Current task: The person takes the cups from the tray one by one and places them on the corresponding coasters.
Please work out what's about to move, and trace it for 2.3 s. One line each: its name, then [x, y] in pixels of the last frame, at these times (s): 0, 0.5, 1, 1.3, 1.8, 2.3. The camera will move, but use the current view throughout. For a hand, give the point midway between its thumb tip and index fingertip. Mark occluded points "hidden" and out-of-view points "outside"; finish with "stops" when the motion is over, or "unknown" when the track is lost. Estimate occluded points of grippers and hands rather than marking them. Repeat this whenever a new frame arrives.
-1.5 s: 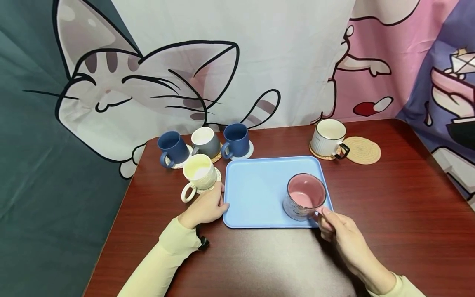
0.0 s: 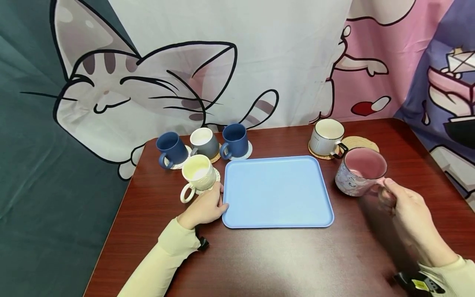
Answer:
pink patterned mug: [361, 172] [372, 162] [377, 146] [375, 139] [371, 136] hidden
right hand: [385, 189] [395, 171] [401, 153] [397, 146] [394, 143] unknown

